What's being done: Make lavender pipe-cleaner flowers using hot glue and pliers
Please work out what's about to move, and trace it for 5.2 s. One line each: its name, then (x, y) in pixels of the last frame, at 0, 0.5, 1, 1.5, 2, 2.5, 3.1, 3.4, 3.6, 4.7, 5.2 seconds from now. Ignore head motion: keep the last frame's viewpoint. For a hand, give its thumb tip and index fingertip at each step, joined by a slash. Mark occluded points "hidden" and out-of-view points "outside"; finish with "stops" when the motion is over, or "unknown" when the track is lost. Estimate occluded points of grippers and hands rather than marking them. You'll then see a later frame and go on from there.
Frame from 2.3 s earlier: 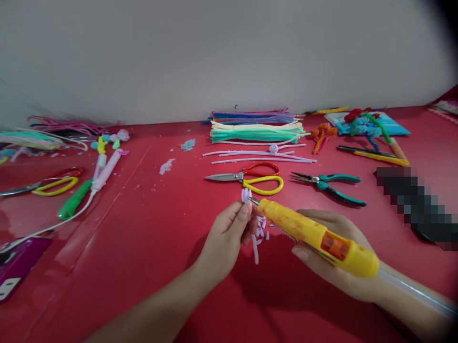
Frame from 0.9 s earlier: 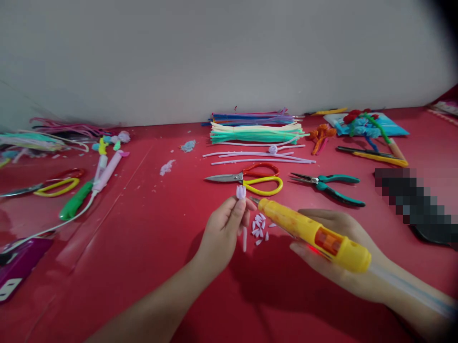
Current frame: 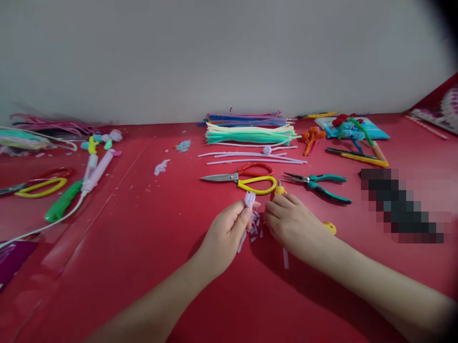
yellow hot glue gun: (280, 192) (280, 192) (280, 192) (280, 192) (280, 192) (280, 192) (280, 192) (280, 192) (280, 192) (280, 192) (284, 215)
lavender pipe-cleaner flower with stem: (249, 202) (255, 206) (267, 218) (269, 219) (268, 218) (268, 218) (268, 217) (268, 217) (268, 217) (249, 219) (246, 200)
small lavender petal: hidden (278, 207) (274, 218) (273, 218) hidden hidden hidden hidden hidden hidden hidden
left hand: (252, 209)/(254, 226) (258, 213)/(266, 226) (270, 224)/(266, 245) (270, 225)/(267, 249) (269, 224)/(266, 245) (268, 223)/(266, 245) (268, 223)/(264, 245) (267, 223)/(263, 246) (268, 223)/(265, 245) (261, 221)/(266, 226) (251, 207)/(264, 220)
right hand: (268, 221)/(270, 226) (287, 212)/(280, 209) (280, 215)/(280, 222) (282, 216)/(277, 220) (279, 222)/(274, 216) (278, 222)/(273, 216) (279, 221)/(273, 217) (280, 221)/(274, 217) (281, 222)/(274, 217) (290, 217)/(281, 201) (310, 228)/(298, 220)

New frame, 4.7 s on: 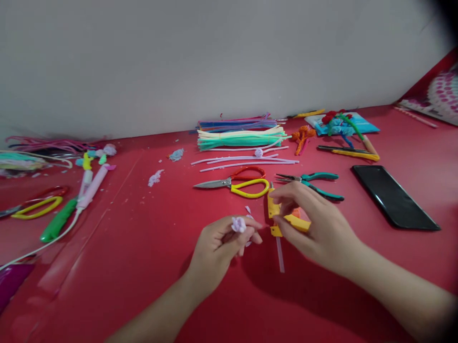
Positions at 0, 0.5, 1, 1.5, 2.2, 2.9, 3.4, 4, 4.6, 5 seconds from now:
yellow hot glue gun: (277, 215) (279, 217) (292, 201) (305, 209) (303, 242) (299, 239) (296, 242) (295, 243) (298, 226) (274, 218)
lavender pipe-cleaner flower with stem: (239, 226) (236, 207) (240, 207) (234, 203) (230, 205) (229, 205) (229, 204) (229, 204) (221, 198) (224, 199)
left hand: (251, 228)/(257, 232) (241, 214)/(255, 225) (243, 216)/(246, 224) (238, 212)/(241, 215) (233, 213)/(228, 228) (233, 212)/(228, 229) (233, 212)/(228, 228) (233, 212)/(227, 228) (228, 205)/(222, 218) (231, 205)/(226, 219)
right hand: (281, 221)/(270, 205) (305, 229)/(293, 222) (291, 218)/(290, 217) (287, 219)/(294, 227) (281, 249)/(292, 253) (283, 243)/(293, 250) (281, 246)/(292, 254) (282, 246)/(295, 255) (284, 230)/(284, 229) (299, 226)/(283, 216)

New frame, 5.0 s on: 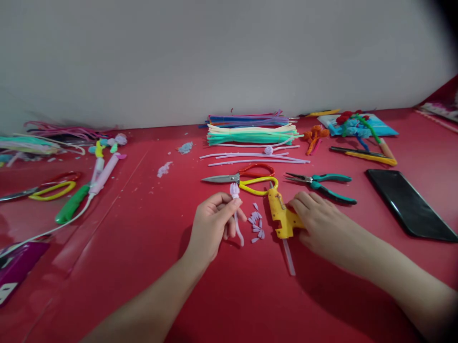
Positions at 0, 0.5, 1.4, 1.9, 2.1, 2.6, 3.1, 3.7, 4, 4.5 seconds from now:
lavender pipe-cleaner flower with stem: (235, 193) (241, 197) (265, 221) stops
left hand: (242, 200)/(235, 213) (246, 204)/(241, 216) (266, 228)/(262, 239) (268, 231)/(263, 241) stops
right hand: (308, 226)/(292, 215) (255, 241)/(259, 248) (280, 224)/(279, 227) (282, 224)/(280, 228) (281, 224)/(280, 226) (280, 223)/(278, 221) (283, 222)/(280, 220) (278, 226)/(275, 219) stops

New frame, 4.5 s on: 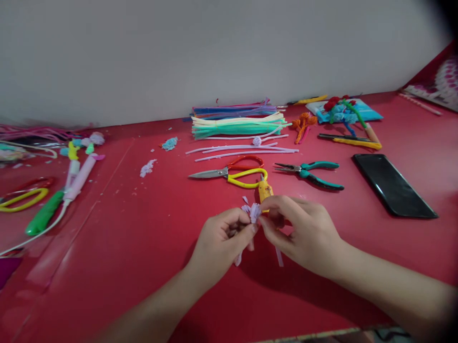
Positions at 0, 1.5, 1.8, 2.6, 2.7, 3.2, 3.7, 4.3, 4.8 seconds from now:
yellow hot glue gun: (268, 198) (271, 208) (271, 209) (271, 202) (271, 202) (271, 202) (272, 210) (282, 207) (303, 191)
lavender pipe-cleaner flower with stem: (255, 214) (239, 202) (238, 211) (258, 227) (258, 226) (255, 224) (248, 213) (239, 199) (239, 199)
left hand: (254, 226)/(252, 236) (240, 210)/(246, 218) (234, 215)/(246, 216) (253, 230)/(265, 228) (254, 229)/(264, 227) (253, 227)/(263, 228) (245, 219)/(248, 233) (240, 207)/(246, 218) (239, 205)/(248, 222)
right hand: (266, 220)/(262, 213) (289, 211)/(291, 205) (297, 218)/(284, 211) (272, 236)/(257, 221) (272, 235)/(256, 221) (272, 237)/(254, 222) (302, 219)/(294, 209) (307, 216)/(295, 211) (285, 204)/(291, 207)

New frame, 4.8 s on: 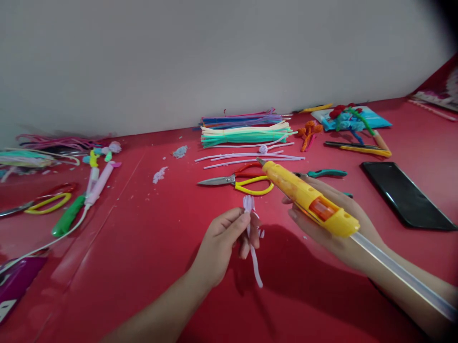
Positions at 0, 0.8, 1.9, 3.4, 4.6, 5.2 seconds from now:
yellow hot glue gun: (311, 200) (309, 236) (302, 237) (297, 237) (279, 208) (279, 208)
lavender pipe-cleaner flower with stem: (248, 206) (234, 202) (233, 201) (231, 198) (233, 198) (260, 216)
left hand: (248, 212)/(257, 229) (237, 208)/(247, 224) (238, 209)/(247, 223) (234, 205)/(242, 221) (236, 203)/(246, 213) (261, 222)/(266, 240)
right hand: (294, 212)/(300, 215) (283, 247)/(294, 250) (279, 244)/(296, 251) (277, 245)/(296, 252) (263, 234)/(268, 240) (277, 223)/(275, 227)

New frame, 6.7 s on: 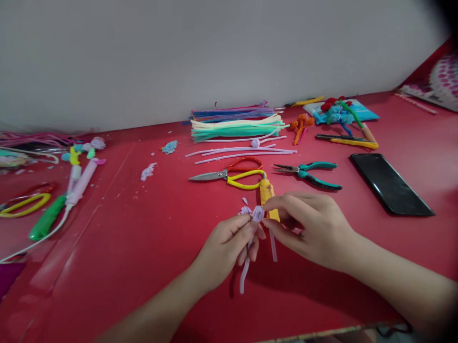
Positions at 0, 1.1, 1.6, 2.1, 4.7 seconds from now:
yellow hot glue gun: (270, 200) (270, 200) (270, 200) (271, 206) (284, 218)
lavender pipe-cleaner flower with stem: (258, 215) (256, 215) (256, 214) (234, 196) (221, 190)
left hand: (256, 222)/(259, 243) (255, 223)/(256, 244) (256, 223)/(255, 245) (238, 204)/(235, 217) (223, 197)/(231, 208)
right hand: (271, 220)/(266, 213) (267, 220)/(263, 213) (268, 220)/(264, 214) (294, 218)/(288, 211) (269, 227)/(278, 229)

